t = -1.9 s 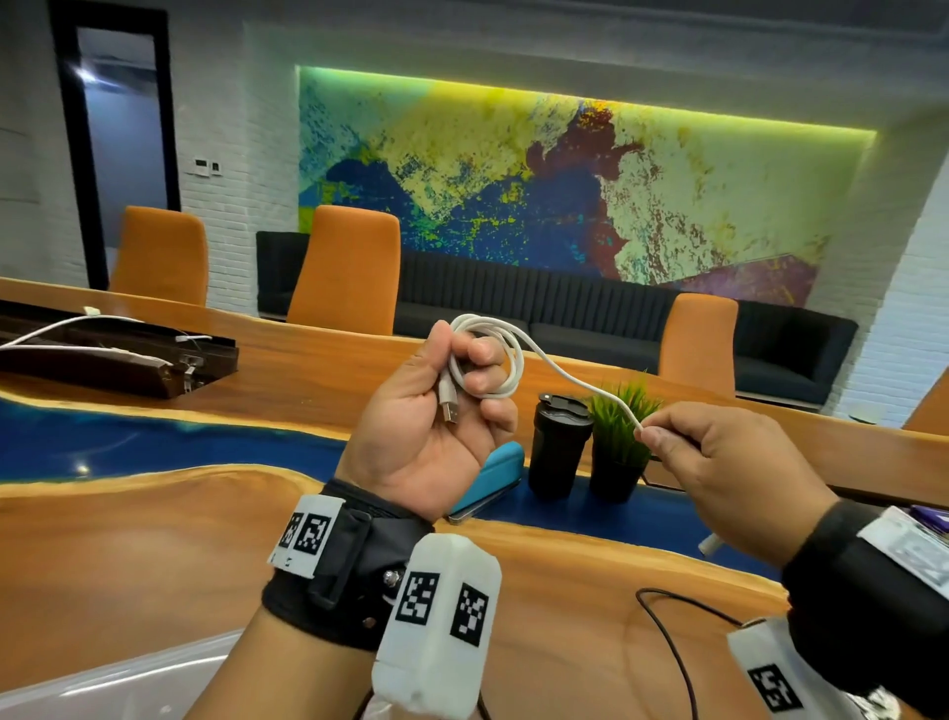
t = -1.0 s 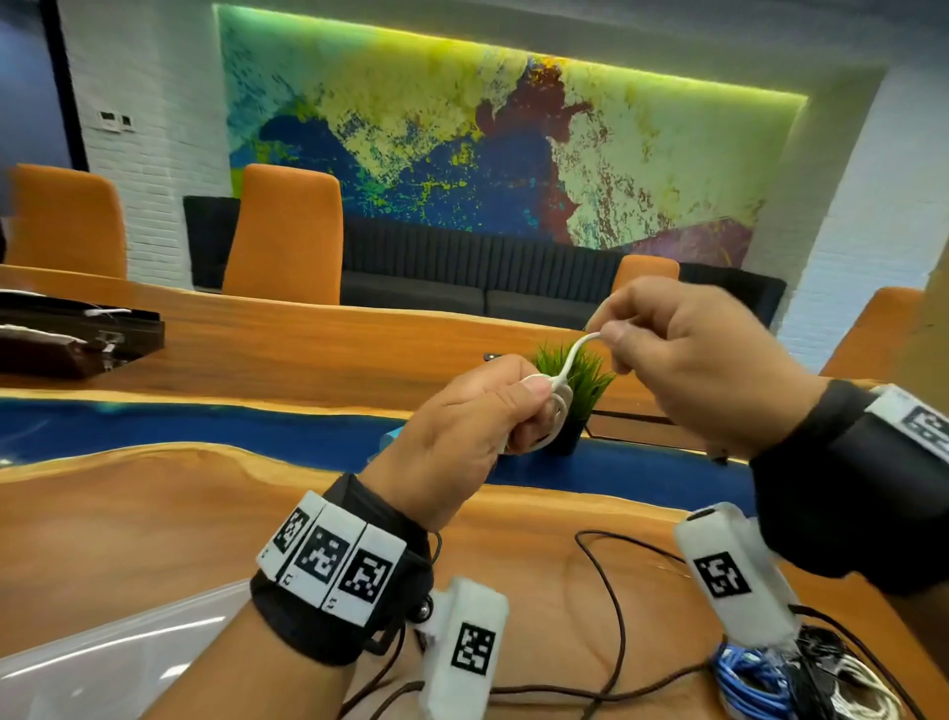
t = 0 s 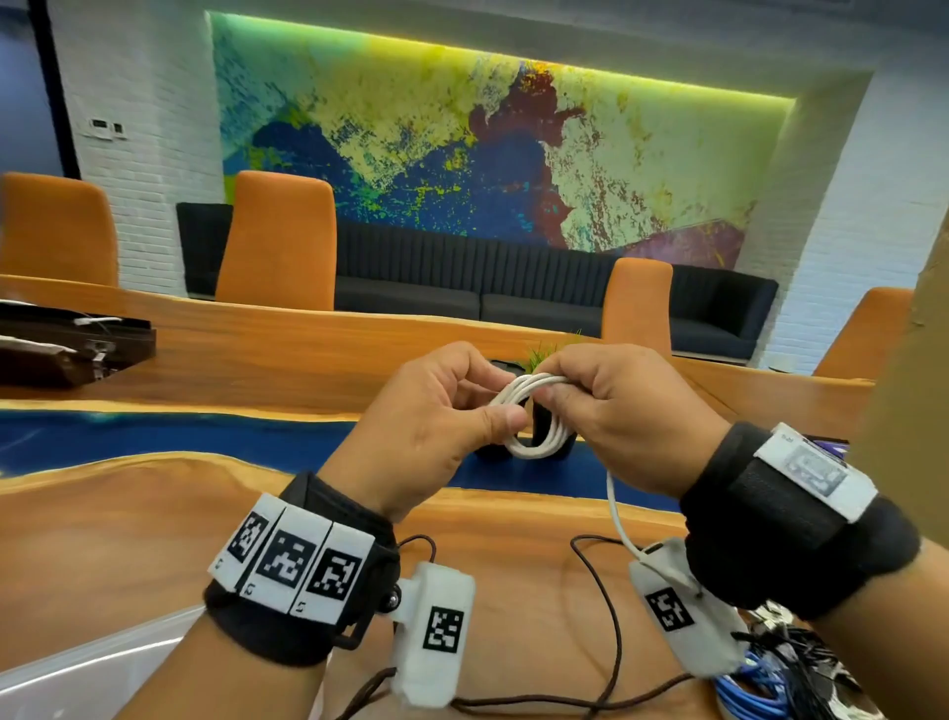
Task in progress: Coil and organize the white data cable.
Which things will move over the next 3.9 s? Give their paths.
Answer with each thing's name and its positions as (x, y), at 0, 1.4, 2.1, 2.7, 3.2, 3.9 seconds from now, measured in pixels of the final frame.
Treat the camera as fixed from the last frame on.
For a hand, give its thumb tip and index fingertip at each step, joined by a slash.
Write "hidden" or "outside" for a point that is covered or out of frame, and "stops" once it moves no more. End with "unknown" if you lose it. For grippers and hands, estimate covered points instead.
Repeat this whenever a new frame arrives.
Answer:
white data cable: (535, 414) (530, 409) (542, 387) (527, 379) (509, 381) (539, 390)
left hand: (521, 413)/(515, 394) (505, 383)/(509, 378) (519, 375)/(529, 363) (503, 367)/(507, 351) (489, 375)/(489, 364) (505, 372)/(507, 363)
right hand: (533, 382)/(524, 399) (559, 382)/(536, 371) (518, 387)/(489, 395) (508, 387)/(486, 392) (652, 374)/(644, 390) (571, 394)/(552, 387)

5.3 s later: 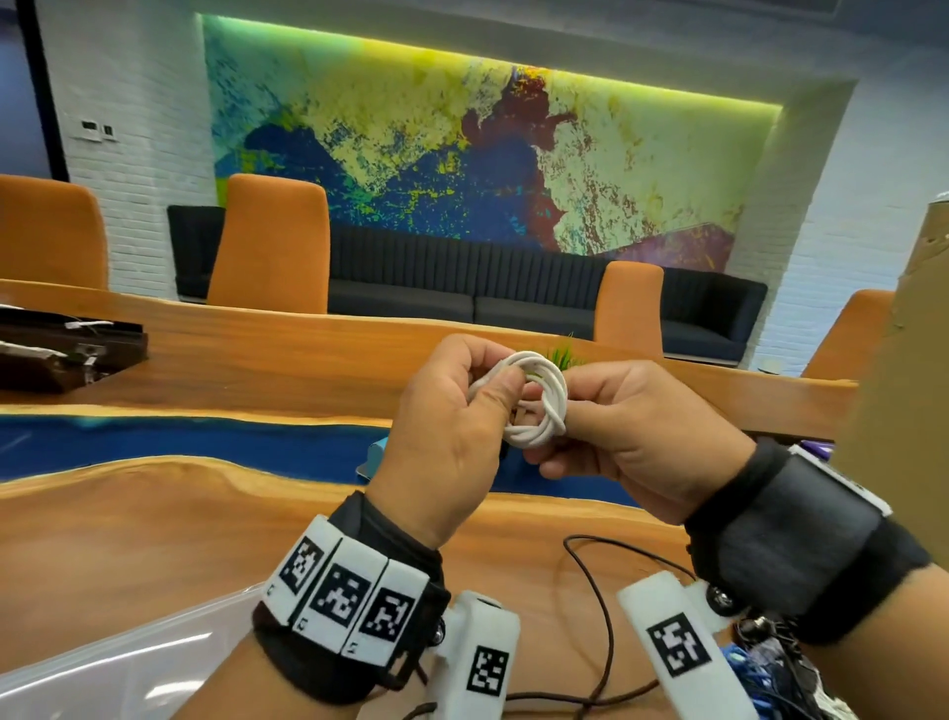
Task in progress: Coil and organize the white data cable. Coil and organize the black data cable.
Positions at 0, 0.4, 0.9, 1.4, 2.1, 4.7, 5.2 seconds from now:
white data cable: (526, 398) (535, 410) (533, 420) (535, 404) (545, 383) hidden (735, 642)
black braided data cable: (607, 631) (607, 631) (607, 631) (607, 631) (607, 631) (479, 692) (462, 603)
left hand: (516, 365)/(523, 363) (533, 375)/(532, 377) (527, 377)/(535, 382) (518, 381)/(516, 368) (497, 366)/(516, 362) (401, 324)/(414, 333) (464, 332)/(482, 381)
right hand: (534, 409)/(515, 416) (545, 418)/(534, 419) (544, 428)/(533, 423) (550, 409)/(539, 404) (550, 397)/(523, 386) (428, 424)/(432, 426) (477, 344)/(489, 346)

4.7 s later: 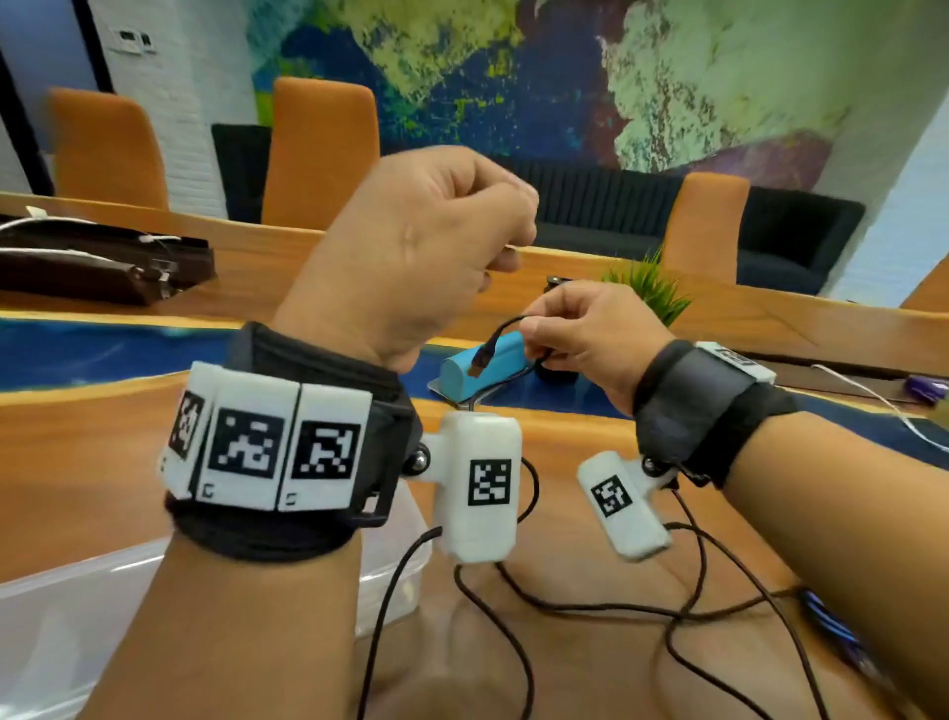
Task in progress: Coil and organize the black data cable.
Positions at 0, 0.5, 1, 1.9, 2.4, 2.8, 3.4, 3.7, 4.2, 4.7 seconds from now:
black braided data cable: (623, 594) (627, 486) (696, 460) (609, 245) (646, 233) (607, 291) (639, 286) (610, 245) (624, 266) (631, 295)
left hand: (527, 195)/(540, 207) (606, 204)/(615, 269) (564, 154)/(613, 165) (590, 191)/(619, 215) (610, 253)/(635, 295) (608, 255)/(621, 294) (626, 261)/(629, 309) (597, 203)/(628, 241) (607, 217)/(628, 260) (618, 263)/(620, 330)
right hand: (522, 330)/(528, 332) (619, 220)/(631, 224) (611, 279)/(584, 302) (607, 318)/(581, 333) (692, 152)/(675, 177) (582, 381)/(585, 387) (724, 222)/(738, 237) (573, 380)/(565, 412) (677, 230)/(658, 251) (657, 241)/(660, 259)

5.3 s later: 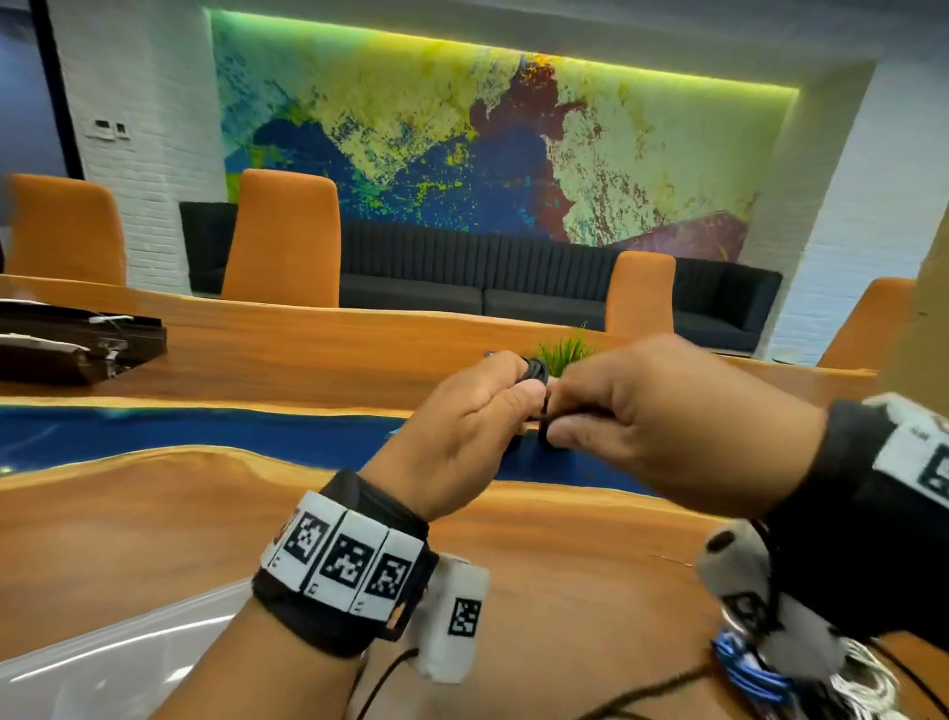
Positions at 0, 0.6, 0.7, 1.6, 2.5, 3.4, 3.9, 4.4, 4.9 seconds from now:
black braided data cable: (535, 386) (514, 366) (525, 370) (552, 380) (498, 357) (500, 383) (540, 407) (545, 396) (511, 388)
left hand: (533, 379)/(537, 415) (514, 346)/(548, 352) (522, 365)/(544, 387) (561, 402)/(568, 431) (487, 330)/(517, 350) (479, 344)/(487, 371) (533, 364)/(541, 412) (533, 382)/(533, 366) (484, 368)/(495, 360)
right hand: (540, 433)/(558, 449) (511, 517)/(499, 506) (526, 445)/(538, 459) (587, 318)/(585, 337) (551, 456)/(546, 480) (599, 369)/(583, 392) (535, 386)/(527, 386) (548, 369)/(533, 372) (584, 397)/(562, 383)

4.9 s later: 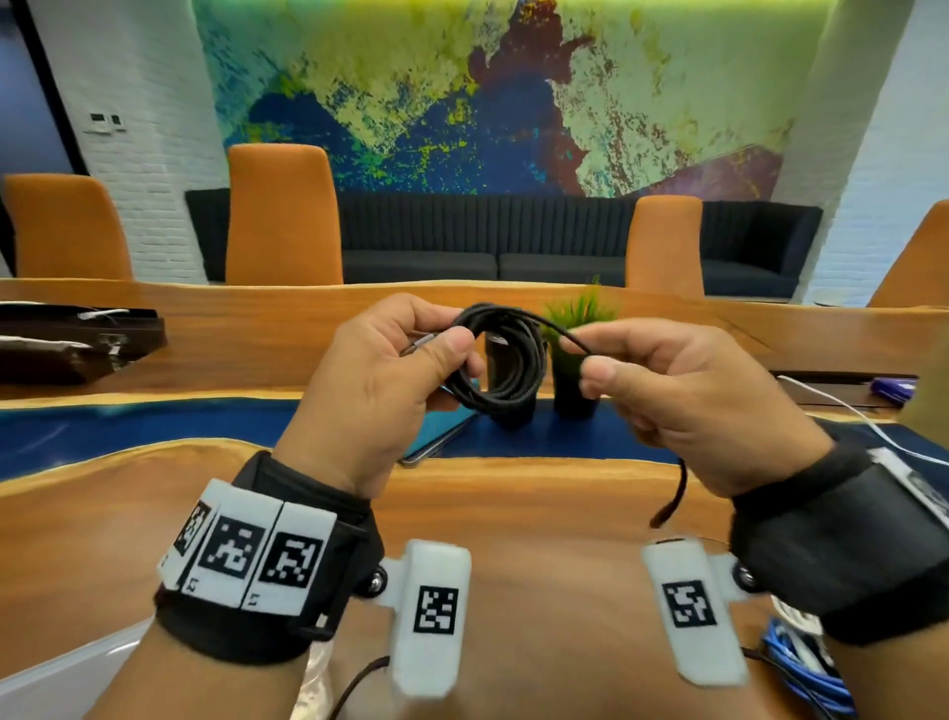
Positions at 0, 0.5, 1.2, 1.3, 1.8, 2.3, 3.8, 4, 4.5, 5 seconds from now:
black braided data cable: (497, 358) (510, 355) (565, 389) (573, 386) (583, 392) (485, 360) (561, 356) (574, 357) (482, 309) (581, 400)
left hand: (463, 336)/(475, 325) (472, 331)/(482, 327) (529, 364)/(553, 349) (537, 359)/(566, 341) (549, 376)/(563, 359) (453, 345)/(464, 328) (539, 346)/(542, 343) (531, 341)/(546, 338) (457, 293)/(469, 287) (550, 369)/(573, 371)
right hand: (588, 362)/(560, 346) (655, 369)/(644, 383) (606, 368)/(571, 396) (613, 362)/(566, 410) (547, 456)/(571, 439) (758, 332)/(728, 323) (625, 363)/(611, 359) (625, 366)/(564, 364) (516, 487)/(531, 473) (597, 398)/(612, 405)

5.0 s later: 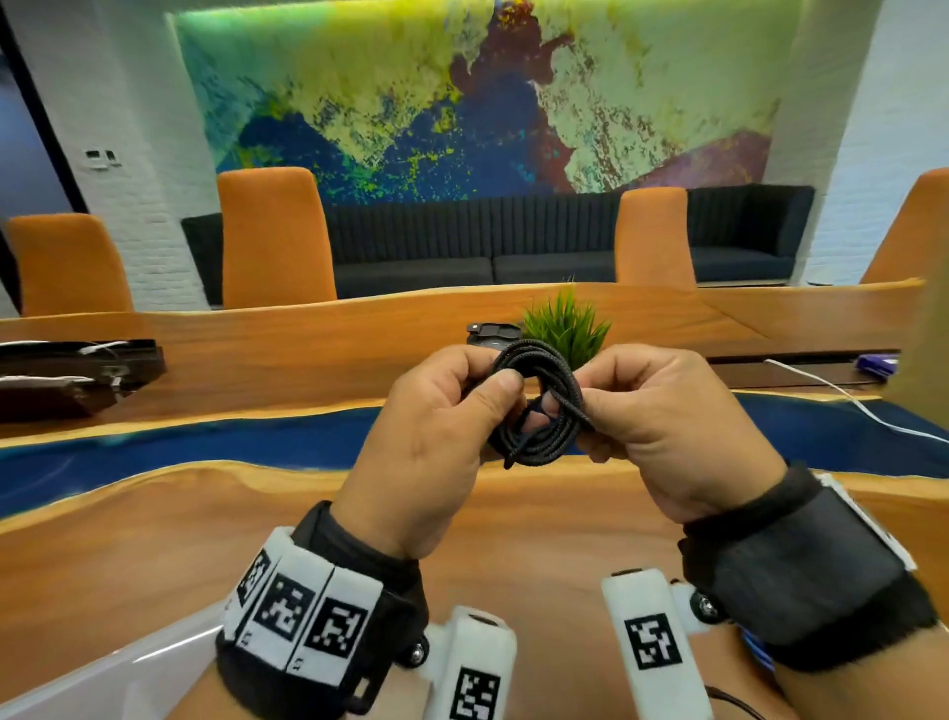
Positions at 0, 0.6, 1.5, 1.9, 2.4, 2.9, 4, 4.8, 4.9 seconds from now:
black braided data cable: (535, 402) (530, 405) (537, 389) (510, 391) (509, 400) (509, 390) (556, 394) (541, 385) (542, 383)
left hand: (505, 375)/(527, 376) (507, 378)/(528, 369) (527, 372)/(525, 391) (504, 370)/(488, 397) (446, 343)/(489, 367) (460, 342)/(492, 344) (534, 386)/(522, 372) (518, 371)/(542, 379) (509, 371)/(541, 382)
right hand: (549, 399)/(564, 405) (567, 425)/(542, 408) (560, 385)/(555, 395) (547, 368)/(509, 385) (529, 405)/(521, 397) (533, 399)/(522, 374) (547, 395)/(538, 383) (560, 383)/(552, 369) (555, 384)/(547, 345)

